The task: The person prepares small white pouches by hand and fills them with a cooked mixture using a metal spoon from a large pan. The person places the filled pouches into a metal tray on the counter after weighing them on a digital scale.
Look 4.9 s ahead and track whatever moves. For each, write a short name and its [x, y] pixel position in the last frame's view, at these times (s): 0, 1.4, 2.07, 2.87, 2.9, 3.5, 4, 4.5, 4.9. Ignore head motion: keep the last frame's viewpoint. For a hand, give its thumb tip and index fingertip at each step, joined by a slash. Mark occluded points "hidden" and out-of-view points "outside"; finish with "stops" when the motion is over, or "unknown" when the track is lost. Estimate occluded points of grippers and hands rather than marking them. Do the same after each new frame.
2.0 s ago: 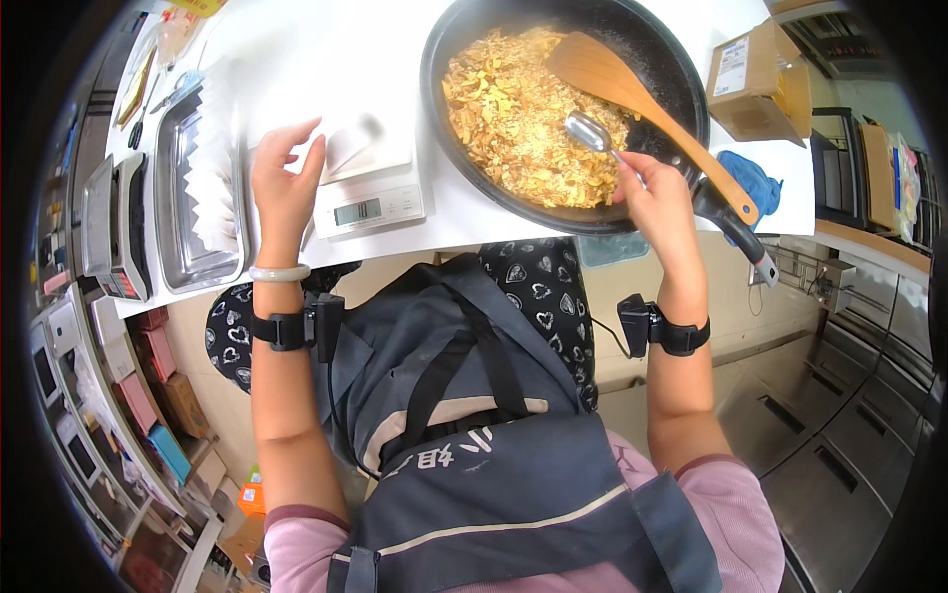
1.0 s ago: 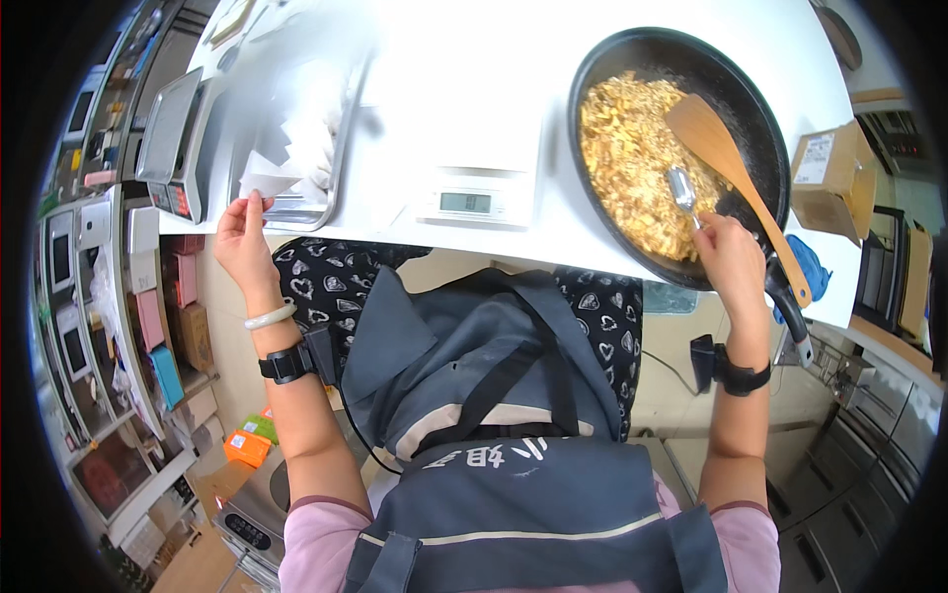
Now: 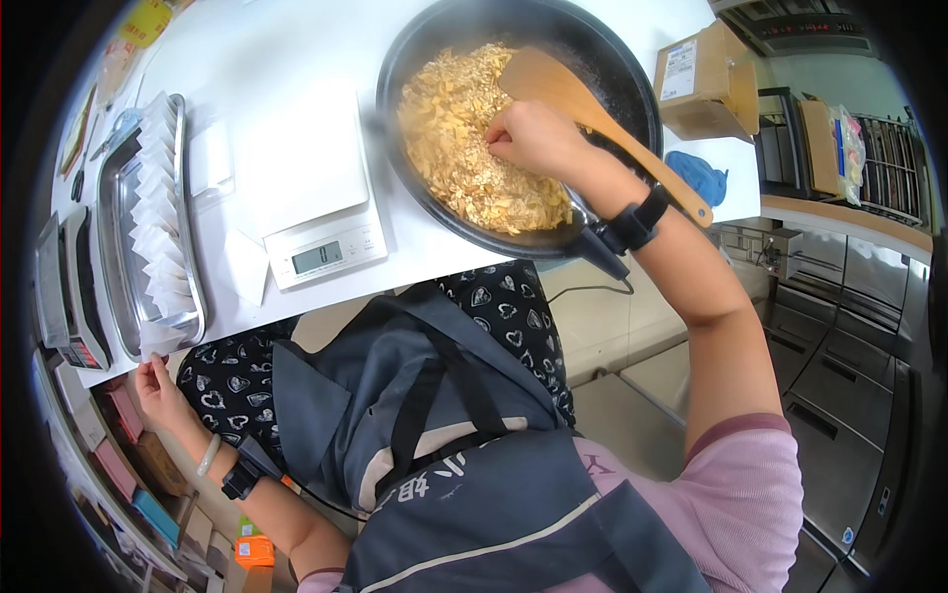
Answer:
filled white pouch: [159, 338] [174, 311] stops
left hand: [151, 353]/[151, 351] [163, 321]/[158, 318] [162, 325]/[158, 321] [160, 326]/[156, 321] [160, 326]/[156, 321] [161, 324]/[157, 320] [160, 326]/[157, 320] [161, 331]/[151, 318] [144, 350]/[127, 334]
right hand: [501, 143]/[495, 141] [525, 150]/[522, 140] [506, 140]/[497, 132] [546, 161]/[530, 153] [542, 163]/[528, 155] [517, 178]/[518, 170] [536, 152]/[530, 170] [562, 185]/[546, 175] [575, 280]/[571, 278]

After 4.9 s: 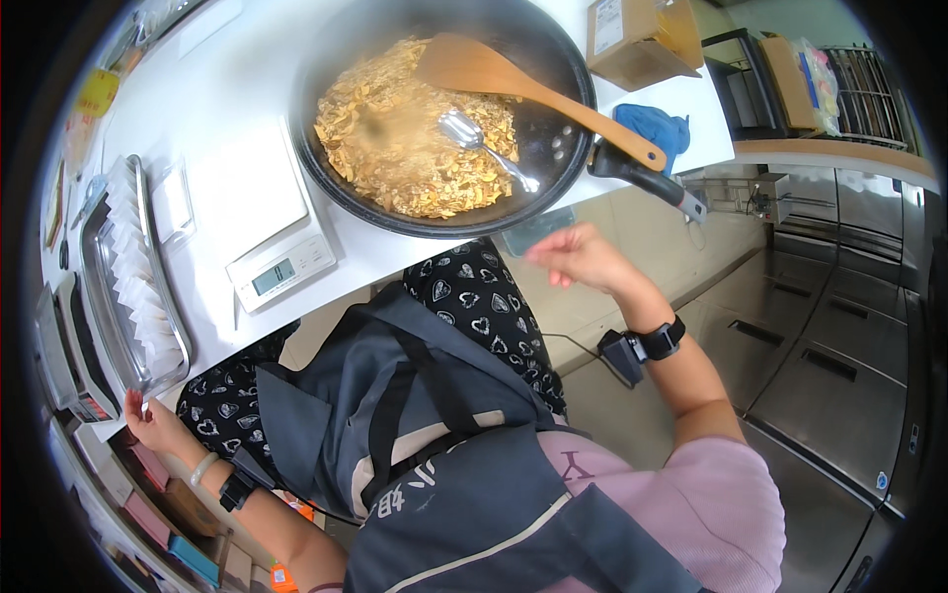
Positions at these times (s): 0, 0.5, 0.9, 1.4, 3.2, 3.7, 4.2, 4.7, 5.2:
metal spoon: [483, 147] [483, 147] [483, 147] [483, 147] [483, 147] [481, 142] [501, 114] [428, 144] [499, 126]
right hand: [532, 256]/[530, 254] [500, 190]/[499, 181] [464, 181]/[456, 174] [464, 174]/[466, 172] [580, 237]/[576, 231] [501, 146]/[507, 128] [522, 129]/[526, 129] [445, 155]/[443, 151] [523, 143]/[517, 138]

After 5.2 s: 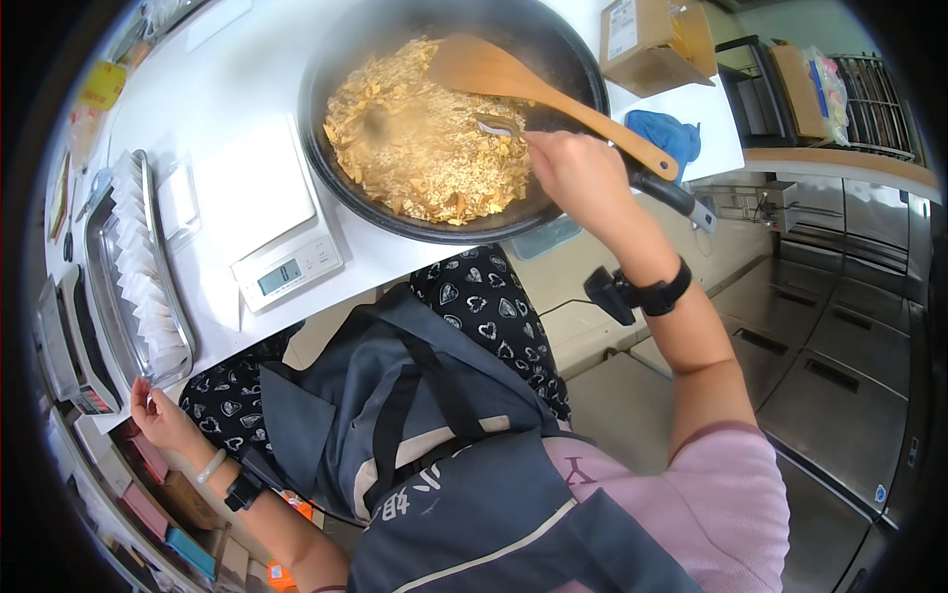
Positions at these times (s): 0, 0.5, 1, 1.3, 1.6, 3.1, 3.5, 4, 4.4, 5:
metal spoon: [511, 130] [471, 177] [502, 115] [458, 126] [434, 162] [531, 139] [514, 143] [514, 145] [490, 129] [482, 122]
left hand: [151, 385]/[137, 375] [180, 368]/[171, 356] [184, 421]/[171, 412] [185, 416]/[173, 407] [185, 414]/[174, 406] [288, 583]/[222, 552] outside outside outside [196, 336]/[189, 325]
right hand: [536, 148]/[529, 143] [511, 184]/[500, 174] [528, 121]/[526, 121] [468, 132]/[469, 138] [471, 177]/[458, 163] [553, 153]/[548, 142] [528, 157]/[524, 146] [523, 168]/[531, 160] [486, 151]/[485, 146] [477, 152]/[484, 151]

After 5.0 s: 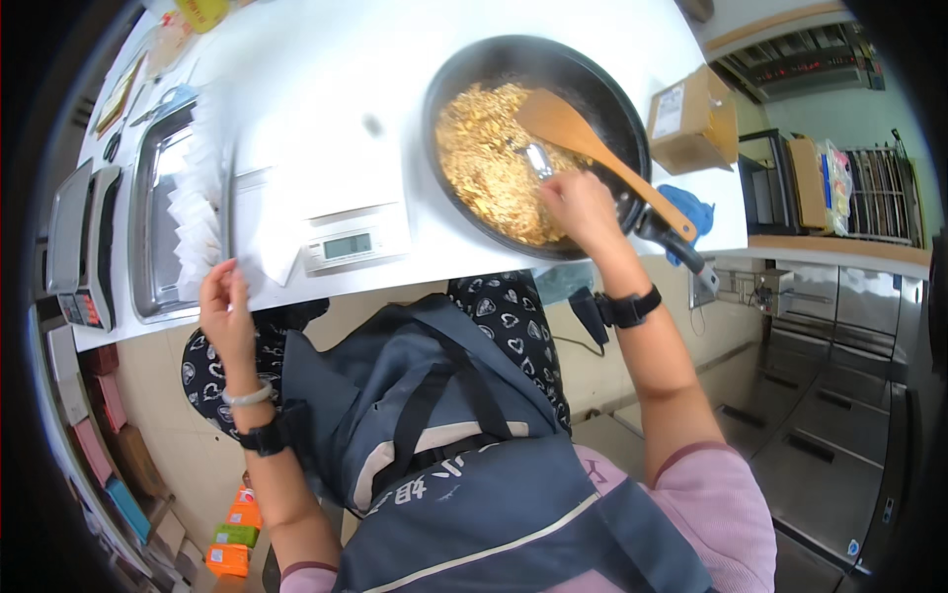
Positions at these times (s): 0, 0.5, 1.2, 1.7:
left hand: [238, 270]/[235, 257] [299, 260]/[282, 238] [287, 250]/[283, 255] [283, 251]/[283, 252]
right hand: [547, 190]/[551, 191] [566, 197]/[576, 205] [579, 273]/[581, 269] [509, 280]/[519, 283]

